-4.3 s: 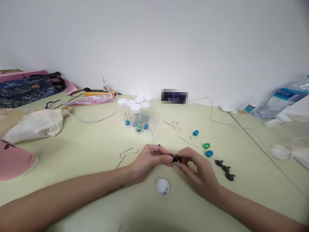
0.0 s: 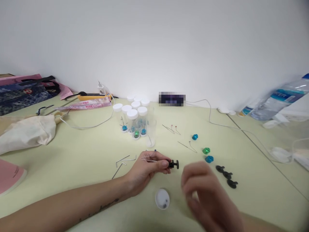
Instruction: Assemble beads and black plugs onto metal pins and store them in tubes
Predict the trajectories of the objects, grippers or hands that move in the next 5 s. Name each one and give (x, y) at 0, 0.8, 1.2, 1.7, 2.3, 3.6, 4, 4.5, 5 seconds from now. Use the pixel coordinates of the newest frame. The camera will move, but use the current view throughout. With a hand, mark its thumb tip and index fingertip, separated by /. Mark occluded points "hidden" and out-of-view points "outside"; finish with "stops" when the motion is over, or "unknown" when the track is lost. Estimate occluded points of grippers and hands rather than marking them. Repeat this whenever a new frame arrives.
left hand: (170, 163)/(169, 162) (170, 166)/(170, 164) (171, 169)/(171, 165) (172, 170)/(171, 167) (170, 164)/(170, 163) (172, 168)/(170, 166) (171, 167)/(170, 165) (173, 168)/(171, 166) (171, 165)/(170, 163)

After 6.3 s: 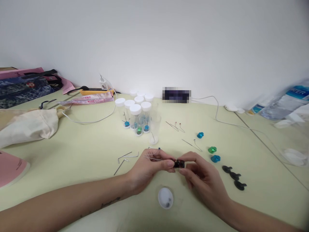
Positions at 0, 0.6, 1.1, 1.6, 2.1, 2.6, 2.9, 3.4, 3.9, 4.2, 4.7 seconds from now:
right hand: (180, 165)/(178, 165) (181, 165)/(180, 166) (180, 162)/(182, 169) (180, 164)/(179, 164) (180, 164)/(183, 173) (180, 165)/(180, 164) (181, 164)/(181, 166) (180, 166)/(183, 171) (181, 166)/(182, 165) (180, 164)/(182, 167) (181, 164)/(186, 173)

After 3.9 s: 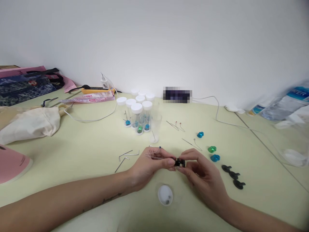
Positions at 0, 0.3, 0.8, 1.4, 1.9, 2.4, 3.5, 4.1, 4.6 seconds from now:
right hand: (181, 164)/(182, 163) (180, 162)/(182, 165) (181, 163)/(186, 172) (181, 163)/(182, 163) (182, 162)/(185, 174) (184, 159)/(181, 167) (181, 164)/(184, 172) (180, 164)/(182, 164) (181, 162)/(186, 174)

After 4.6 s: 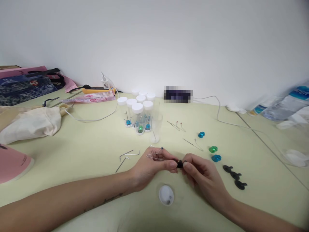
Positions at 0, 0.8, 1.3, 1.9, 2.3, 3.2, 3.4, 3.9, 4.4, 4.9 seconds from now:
right hand: (182, 162)/(187, 174) (182, 162)/(186, 175) (182, 163)/(185, 171) (183, 165)/(183, 168) (184, 161)/(188, 175) (181, 164)/(183, 164) (183, 162)/(187, 176) (181, 163)/(184, 172) (182, 163)/(182, 165) (182, 164)/(183, 165)

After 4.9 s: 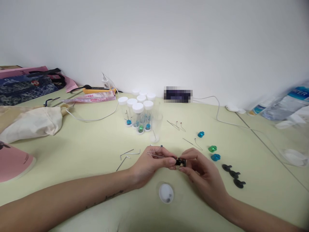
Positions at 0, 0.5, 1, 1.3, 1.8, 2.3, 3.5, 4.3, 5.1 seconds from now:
right hand: (181, 163)/(183, 164) (181, 161)/(186, 171) (182, 161)/(181, 163) (182, 160)/(184, 169) (182, 162)/(182, 163) (182, 160)/(187, 171) (193, 153)/(184, 163) (184, 156)/(185, 171) (184, 153)/(185, 172)

